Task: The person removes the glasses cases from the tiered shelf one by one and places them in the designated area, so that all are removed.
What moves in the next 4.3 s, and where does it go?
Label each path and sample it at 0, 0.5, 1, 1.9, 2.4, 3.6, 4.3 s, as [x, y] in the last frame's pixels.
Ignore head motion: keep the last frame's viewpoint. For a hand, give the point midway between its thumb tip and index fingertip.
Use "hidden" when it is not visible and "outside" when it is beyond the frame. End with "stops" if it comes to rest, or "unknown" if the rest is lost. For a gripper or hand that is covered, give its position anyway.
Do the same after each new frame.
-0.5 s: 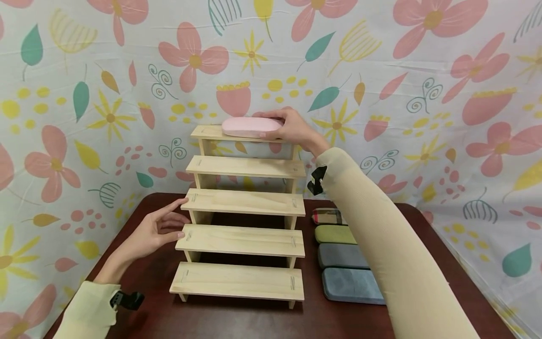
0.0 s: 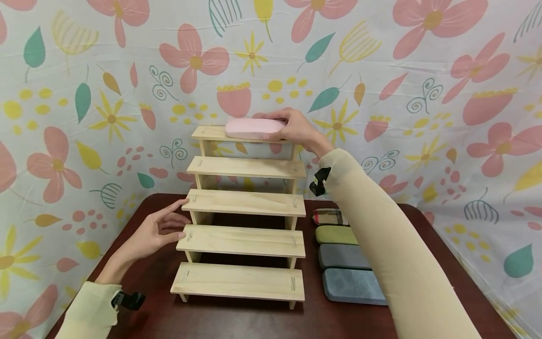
pink glasses case: [256, 128] [271, 130] [288, 137] [341, 175] [378, 203] [418, 250] [420, 257]
right hand: [272, 128] [287, 129] [306, 136] [359, 175] [397, 203] [435, 247] [436, 255]

